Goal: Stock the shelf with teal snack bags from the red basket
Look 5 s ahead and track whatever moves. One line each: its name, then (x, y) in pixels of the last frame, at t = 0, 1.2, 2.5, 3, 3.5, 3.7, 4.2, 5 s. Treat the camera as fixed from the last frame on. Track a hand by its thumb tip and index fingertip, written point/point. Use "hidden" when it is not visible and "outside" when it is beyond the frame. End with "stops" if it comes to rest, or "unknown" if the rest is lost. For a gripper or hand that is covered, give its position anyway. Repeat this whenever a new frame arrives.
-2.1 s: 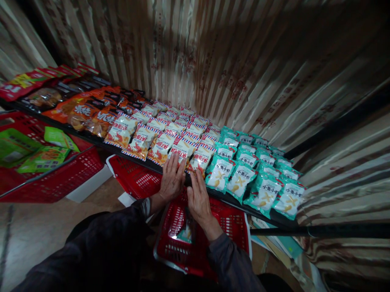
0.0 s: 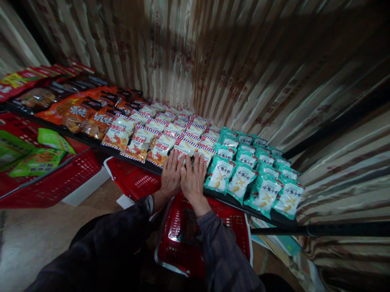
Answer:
teal snack bag: (190, 230) (190, 230) (190, 225) (192, 228) (198, 225) (192, 226) stops
right hand: (183, 168)/(187, 156) (192, 211)/(193, 194) (198, 230)/(199, 221) (193, 229)/(191, 221) (200, 225)/(196, 217) (199, 219)/(194, 210) (171, 184)/(169, 172) (163, 163)/(162, 151)

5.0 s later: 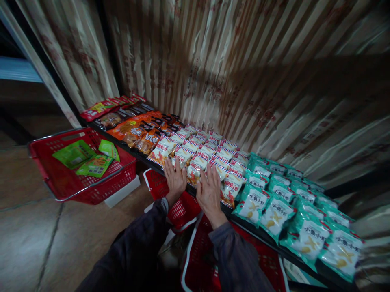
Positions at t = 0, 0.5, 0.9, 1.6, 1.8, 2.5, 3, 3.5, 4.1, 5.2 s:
left hand: (183, 169)/(177, 159) (178, 162)/(170, 153) (173, 155)/(166, 149) (174, 155)/(170, 149) (174, 154)/(168, 148) (196, 169)/(195, 158) (228, 205)/(237, 194) (229, 203)/(237, 193) (237, 210)/(245, 199) (249, 215)/(257, 201)
right hand: (199, 182)/(199, 170) (209, 189)/(210, 175) (211, 189)/(211, 177) (210, 190)/(211, 178) (210, 190)/(212, 177) (212, 192)/(215, 178) (238, 214)/(248, 201) (242, 215)/(249, 201) (242, 215)/(246, 200) (270, 216)/(276, 202)

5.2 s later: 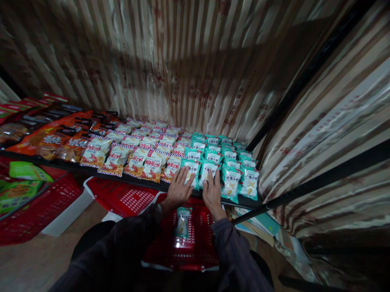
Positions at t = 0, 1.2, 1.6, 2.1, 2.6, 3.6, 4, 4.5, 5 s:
left hand: (192, 186)/(195, 173) (200, 187)/(206, 177) (200, 187)/(208, 177) (197, 190)/(203, 180) (194, 188)/(202, 177) (195, 184)/(200, 174) (193, 184)/(198, 173) (197, 187)/(204, 177) (222, 199)/(232, 189)
right hand: (206, 181)/(209, 169) (225, 185)/(235, 174) (223, 184)/(234, 173) (221, 185)/(232, 175) (221, 186)/(232, 175) (222, 187)/(232, 176) (222, 187)/(231, 176) (234, 186)/(244, 175) (244, 182)/(251, 173)

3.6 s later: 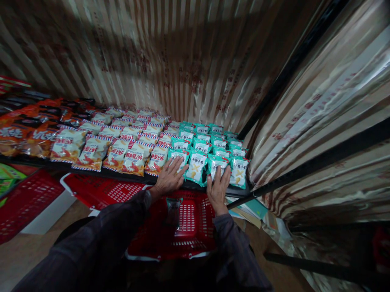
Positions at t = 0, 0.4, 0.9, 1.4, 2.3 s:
left hand: (182, 176)/(187, 166) (180, 176)/(186, 165) (184, 179)/(190, 169) (210, 190)/(220, 180) (212, 189)/(221, 178)
right hand: (209, 177)/(220, 166) (210, 177)/(219, 166) (221, 176)/(232, 164) (232, 172)/(240, 162) (231, 173)/(238, 163)

